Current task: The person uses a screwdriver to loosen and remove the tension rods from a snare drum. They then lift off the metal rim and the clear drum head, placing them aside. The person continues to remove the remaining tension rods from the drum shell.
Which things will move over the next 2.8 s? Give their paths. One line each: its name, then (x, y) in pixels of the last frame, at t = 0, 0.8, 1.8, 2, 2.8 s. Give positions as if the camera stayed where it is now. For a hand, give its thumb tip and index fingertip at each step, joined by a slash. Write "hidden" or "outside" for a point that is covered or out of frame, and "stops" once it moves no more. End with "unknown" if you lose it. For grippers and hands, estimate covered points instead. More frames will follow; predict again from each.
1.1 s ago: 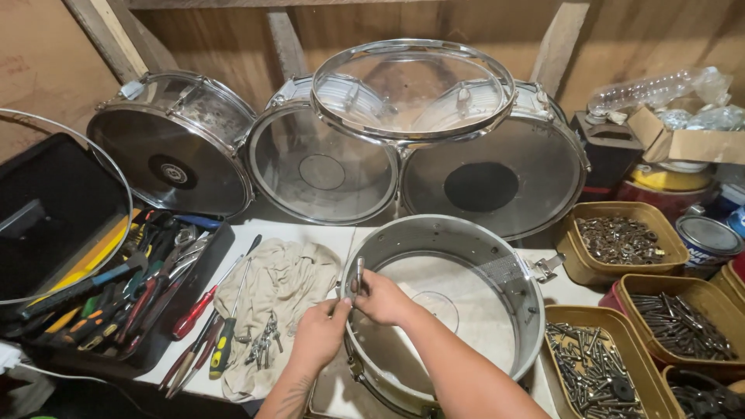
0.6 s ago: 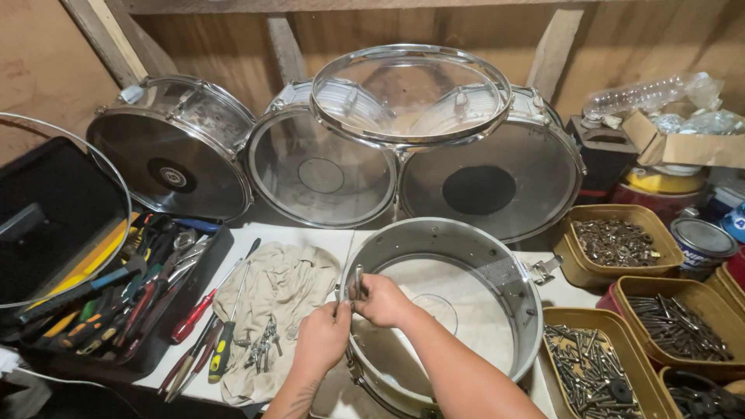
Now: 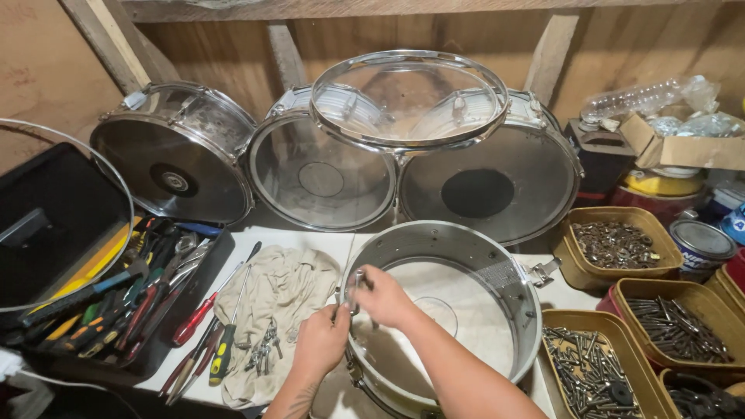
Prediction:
yellow and black handled screwdriver: (228, 332) (210, 334) (247, 345) (248, 339) (255, 322)
left hand: (344, 305)/(342, 329) (217, 352)/(206, 359) (232, 372)/(242, 345) (231, 361)/(243, 338) (235, 321)/(238, 319)
right hand: (354, 291)/(352, 284) (352, 276)/(363, 287) stops

